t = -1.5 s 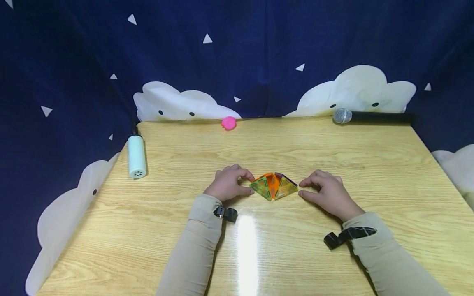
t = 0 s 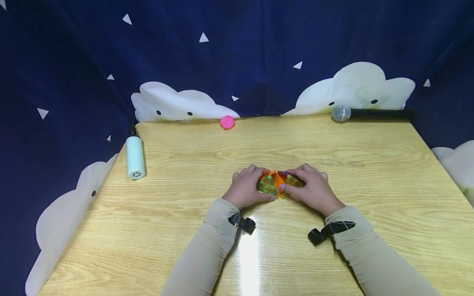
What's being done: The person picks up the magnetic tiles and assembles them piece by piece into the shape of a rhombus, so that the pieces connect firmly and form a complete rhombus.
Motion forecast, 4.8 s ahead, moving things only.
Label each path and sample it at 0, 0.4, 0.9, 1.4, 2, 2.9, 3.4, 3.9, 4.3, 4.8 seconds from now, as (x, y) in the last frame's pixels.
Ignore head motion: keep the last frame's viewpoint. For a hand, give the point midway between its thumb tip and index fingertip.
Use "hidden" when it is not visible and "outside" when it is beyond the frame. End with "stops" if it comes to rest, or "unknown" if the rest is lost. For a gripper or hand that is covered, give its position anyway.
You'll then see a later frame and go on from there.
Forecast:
left hand: (274, 185) (275, 185) (275, 185) (271, 185) (262, 185) (262, 183) (263, 182) stops
right hand: (285, 179) (285, 179) (286, 178) (286, 182) (297, 181) stops

